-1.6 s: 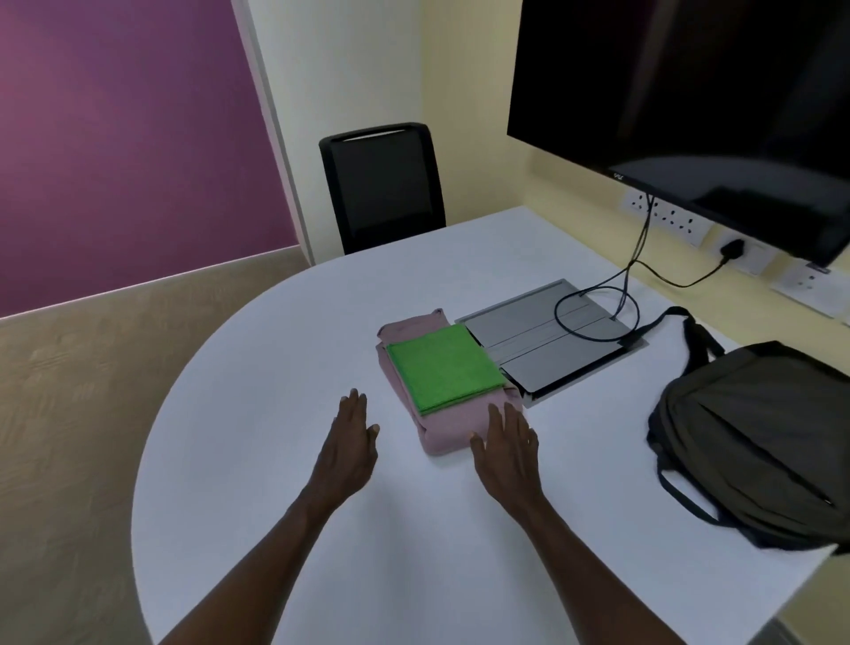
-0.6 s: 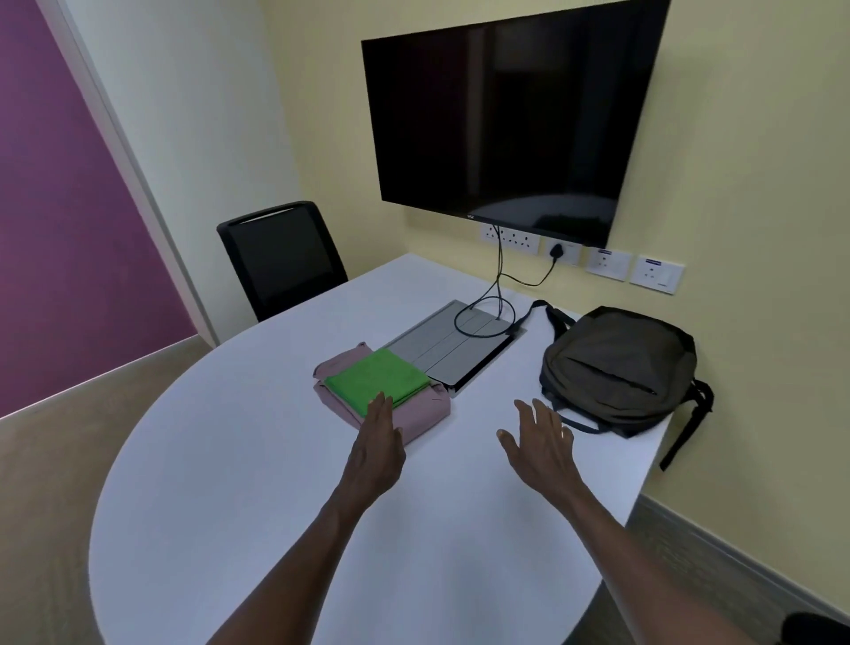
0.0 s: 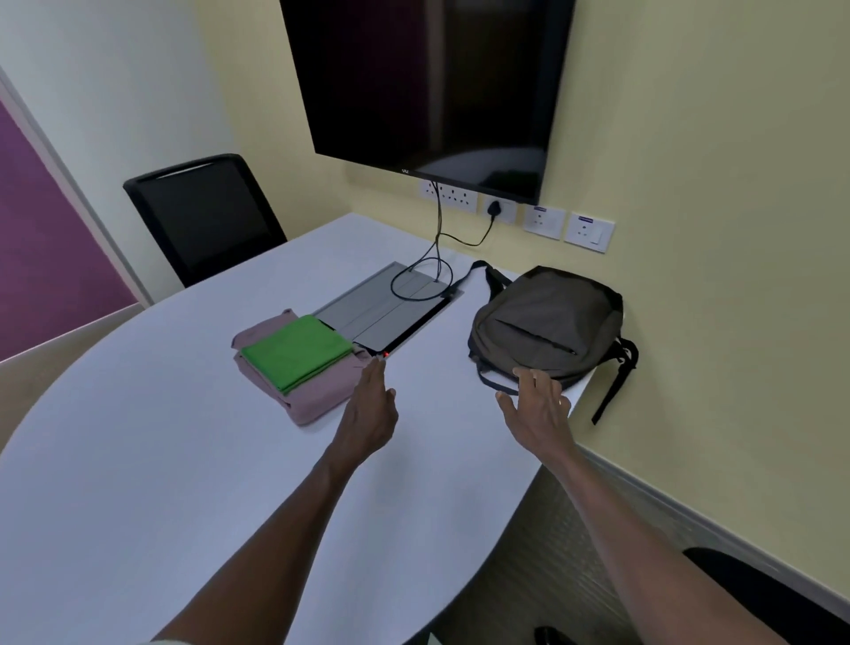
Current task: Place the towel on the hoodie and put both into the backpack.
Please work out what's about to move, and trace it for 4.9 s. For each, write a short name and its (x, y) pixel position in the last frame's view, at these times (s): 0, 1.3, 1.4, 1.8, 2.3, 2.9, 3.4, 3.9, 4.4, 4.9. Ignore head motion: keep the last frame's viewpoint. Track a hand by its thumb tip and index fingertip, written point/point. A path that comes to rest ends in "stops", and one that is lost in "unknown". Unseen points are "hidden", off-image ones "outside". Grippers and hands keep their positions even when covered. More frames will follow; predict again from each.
grey-brown backpack: (547, 327) (548, 326) (547, 328) (546, 336) (547, 338) (537, 361) (491, 412) (377, 391) (252, 385) (111, 426)
left hand: (389, 393)/(378, 361) (478, 330)/(454, 328) (485, 324)/(459, 326) (495, 309)/(476, 333) (501, 320)/(491, 321) (488, 331)/(490, 327) (422, 379)/(431, 370) (282, 367)/(285, 351) (138, 379)/(140, 358) outside
right hand: (502, 398)/(518, 380) (556, 355)/(573, 377) (563, 350)/(580, 372) (578, 328)/(591, 354) (584, 339)/(589, 348) (590, 350)/(593, 354) (559, 385)/(568, 391) (447, 354)/(452, 349) (316, 331)/(324, 333) (182, 358)/(203, 364)

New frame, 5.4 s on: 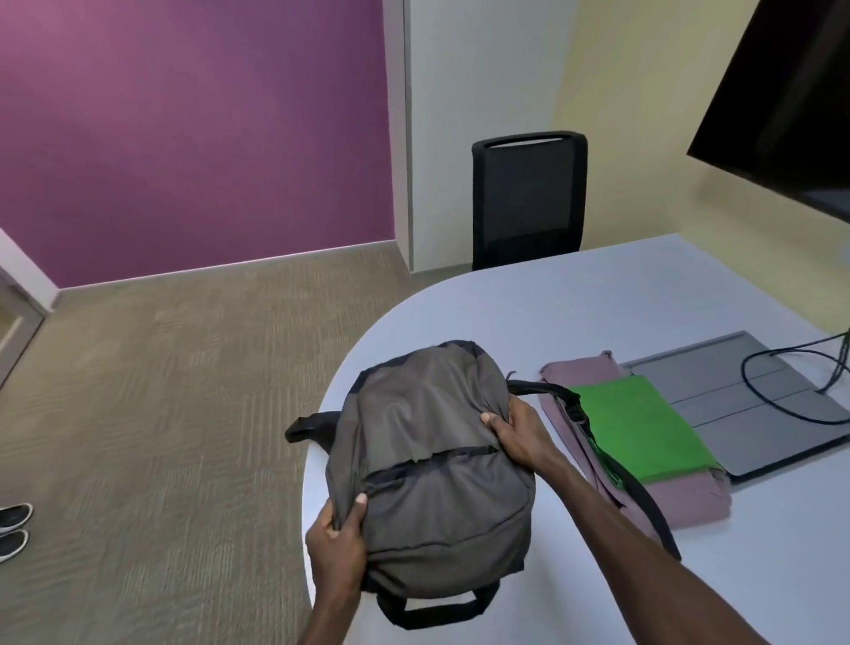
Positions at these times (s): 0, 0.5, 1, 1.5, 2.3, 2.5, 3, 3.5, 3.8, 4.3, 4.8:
grey-brown backpack: (429, 468) (443, 480) (441, 476) (435, 474) (430, 478) (431, 478) (432, 475) (437, 477) (438, 481) (464, 479) (458, 488)
left hand: (365, 496)/(359, 486) (394, 544)/(357, 538) (467, 496)/(455, 474) (513, 459)/(499, 472) (497, 470)/(496, 479) (497, 471)/(497, 479) (503, 466)/(505, 476) (516, 472)/(512, 488) (526, 559)/(503, 557) (544, 495)/(525, 512) (502, 598)/(468, 626)
right hand: (488, 416)/(492, 407) (502, 448)/(512, 440) (524, 489)/(536, 480) (508, 484)/(508, 488) (503, 431)/(503, 429) (501, 429)/(504, 426) (523, 472)/(519, 462) (544, 570)/(544, 560) (556, 576)/(548, 573) (531, 609)/(529, 604) (507, 644)/(515, 640)

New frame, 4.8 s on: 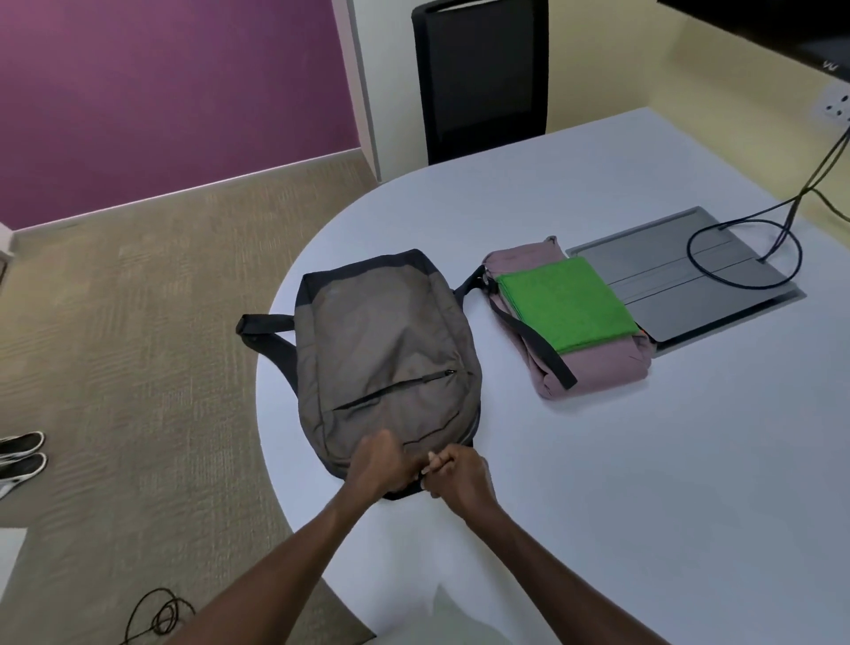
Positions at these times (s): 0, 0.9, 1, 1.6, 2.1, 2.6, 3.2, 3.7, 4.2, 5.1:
folded pink hoodie and green towel bundle: (566, 313) (566, 313) (566, 313) (566, 313) (566, 313) (566, 313) (566, 313) (566, 313) (566, 313) (580, 351)
left hand: (426, 451)/(393, 473) (335, 491)/(341, 504) (316, 485)/(319, 505) (328, 485)/(332, 485) (294, 416)/(303, 419) (290, 362)/(297, 370) (293, 339)/(296, 330) (468, 357)/(468, 350) (505, 352)/(512, 344) (560, 380)/(538, 377)
right hand: (428, 484)/(434, 480) (474, 443)/(468, 446) (478, 443)/(476, 446) (380, 485)/(372, 476) (369, 450)/(382, 456) (368, 454)/(373, 452) (384, 461)/(375, 466) (543, 425)/(534, 419) (639, 372)/(630, 367) (624, 382)/(641, 375)

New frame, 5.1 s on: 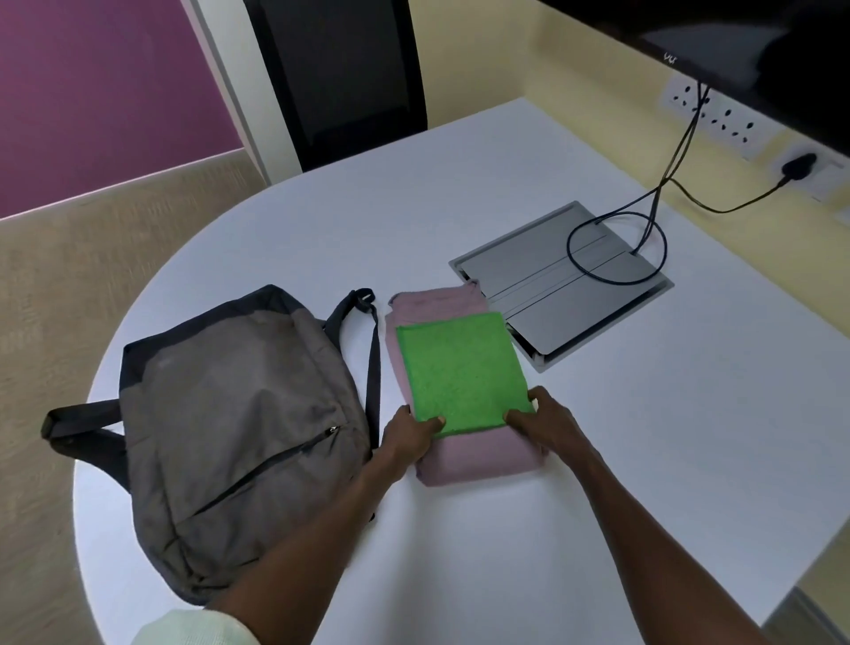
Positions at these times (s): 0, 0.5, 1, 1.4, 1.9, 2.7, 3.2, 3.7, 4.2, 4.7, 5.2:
folded pink hoodie and green towel bundle: (464, 380) (483, 476) (485, 485) (497, 499) (507, 517) (526, 528) (519, 534) (512, 528) (441, 544) (331, 571) (267, 520)
left hand: (443, 420)/(424, 416) (446, 523)/(427, 511) (455, 510)/(438, 510) (469, 512)/(433, 501) (502, 532)/(469, 510) (517, 547)/(480, 484) (511, 581)/(460, 487) (316, 587)/(304, 557) (208, 424)/(205, 455) (139, 319)/(152, 333) (143, 326)/(152, 345)
right hand: (507, 413)/(525, 398) (521, 528)/(550, 520) (510, 497)/(520, 495) (515, 494)/(554, 468) (531, 512)/(510, 507) (483, 494)/(498, 498) (487, 508)/(510, 505) (476, 511)/(512, 497) (405, 544)/(437, 522) (306, 573)/(340, 537) (238, 499)/(270, 474)

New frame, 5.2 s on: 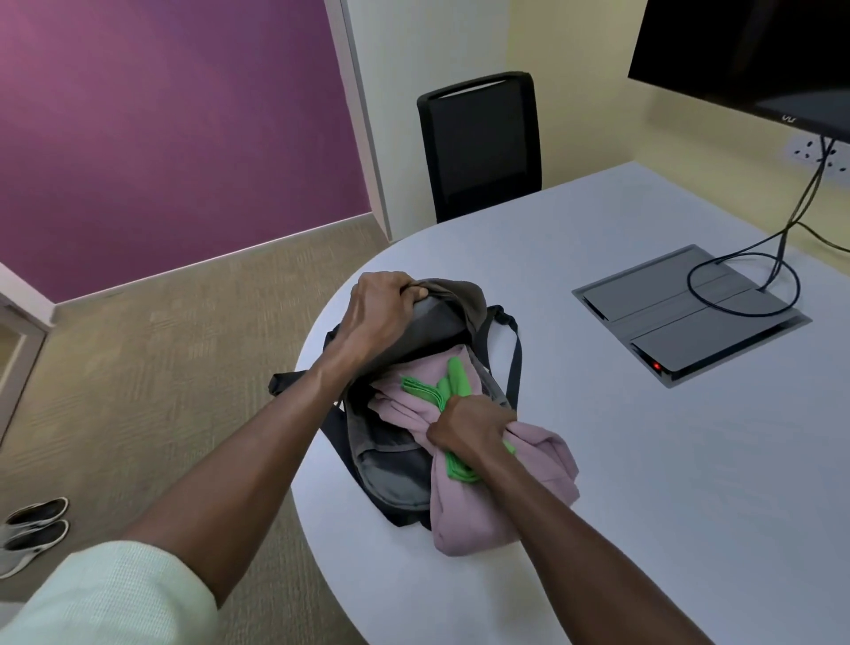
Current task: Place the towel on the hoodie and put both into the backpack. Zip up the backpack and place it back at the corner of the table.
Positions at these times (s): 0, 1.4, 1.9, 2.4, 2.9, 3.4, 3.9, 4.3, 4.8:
grey-brown backpack: (412, 399) (410, 406) (403, 404) (400, 410) (411, 418) (416, 418) (415, 422) (411, 419) (409, 418)
folded pink hoodie and green towel bundle: (465, 442) (422, 422) (423, 442) (424, 464) (448, 488) hidden hidden hidden hidden
left hand: (418, 284)/(414, 300) (404, 287)/(401, 303) (430, 330)/(416, 347) (447, 397)/(441, 409) (393, 438)/(392, 432) (367, 500)/(372, 501) (376, 528)/(377, 518) (358, 494)/(361, 495) (360, 491)/(356, 502)
right hand: (439, 428)/(454, 420) (408, 408)/(430, 371) unknown

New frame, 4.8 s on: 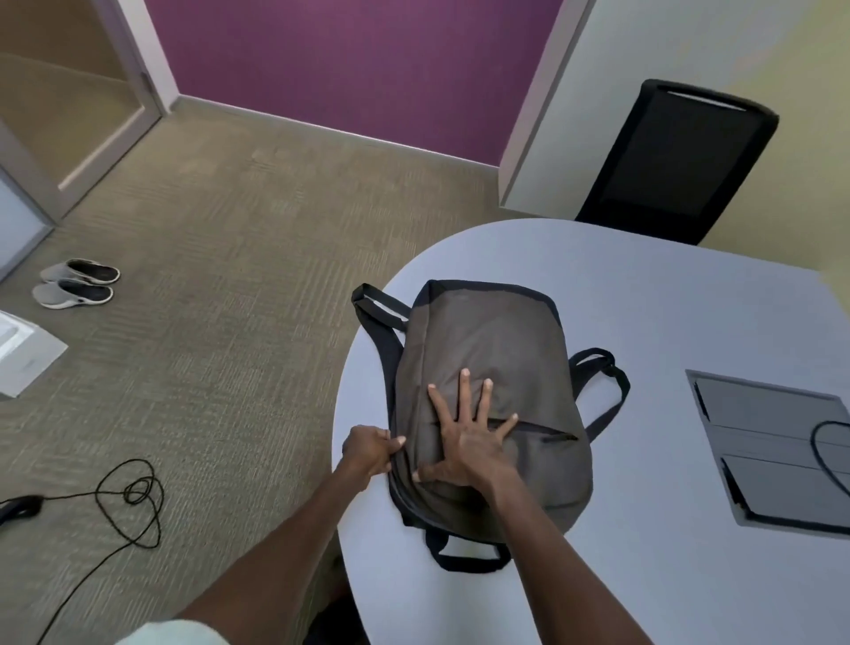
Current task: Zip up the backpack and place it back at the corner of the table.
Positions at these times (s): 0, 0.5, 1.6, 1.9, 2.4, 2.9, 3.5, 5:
grey-brown backpack: (489, 406) (485, 403) (491, 405) (494, 408) (502, 416) (504, 419) (493, 414) (492, 420)
left hand: (404, 440)/(394, 447) (378, 379)/(396, 357) (385, 425)/(379, 428) (385, 479)/(382, 484) (398, 532)/(408, 517) (425, 524)/(428, 534) (398, 481)/(390, 482) (519, 534)/(524, 559)
right hand: (412, 476)/(434, 384) (409, 478)/(434, 385) (424, 463)/(434, 384) (423, 464)/(432, 387) (437, 459)/(448, 421) (434, 537)/(428, 557) (499, 566)/(495, 586) (526, 569)/(522, 583)

